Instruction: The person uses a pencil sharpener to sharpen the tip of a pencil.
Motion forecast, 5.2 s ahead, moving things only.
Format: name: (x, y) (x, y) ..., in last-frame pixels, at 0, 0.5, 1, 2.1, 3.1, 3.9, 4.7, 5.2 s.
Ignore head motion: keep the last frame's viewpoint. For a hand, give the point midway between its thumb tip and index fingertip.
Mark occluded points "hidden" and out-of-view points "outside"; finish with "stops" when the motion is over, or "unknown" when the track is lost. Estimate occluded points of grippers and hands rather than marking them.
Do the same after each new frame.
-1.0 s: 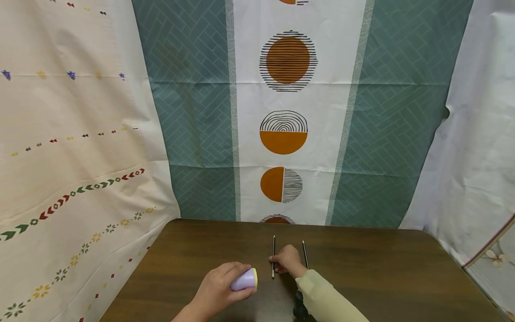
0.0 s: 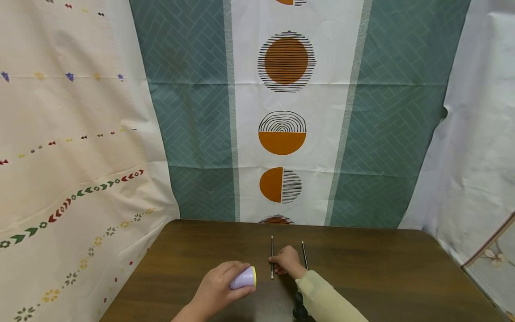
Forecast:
purple pencil sharpener with yellow top: (244, 278) (243, 276) (243, 275) (240, 270) (238, 241) (240, 223) (241, 227) (246, 230)
left hand: (251, 279) (250, 277) (250, 277) (246, 272) (243, 243) (240, 222) (239, 225) (243, 227)
right hand: (269, 264) (269, 263) (267, 268) (269, 280) stops

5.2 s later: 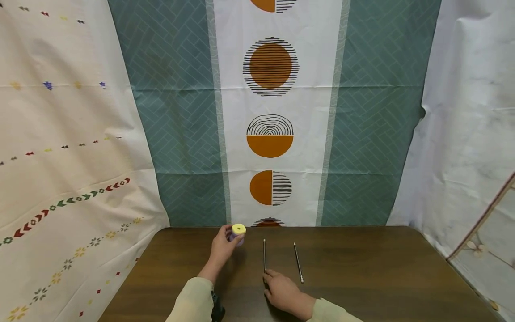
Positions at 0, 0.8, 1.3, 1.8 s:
purple pencil sharpener with yellow top: (237, 234) (242, 243) (244, 246) hidden
left hand: (234, 231) (238, 241) (240, 245) unknown

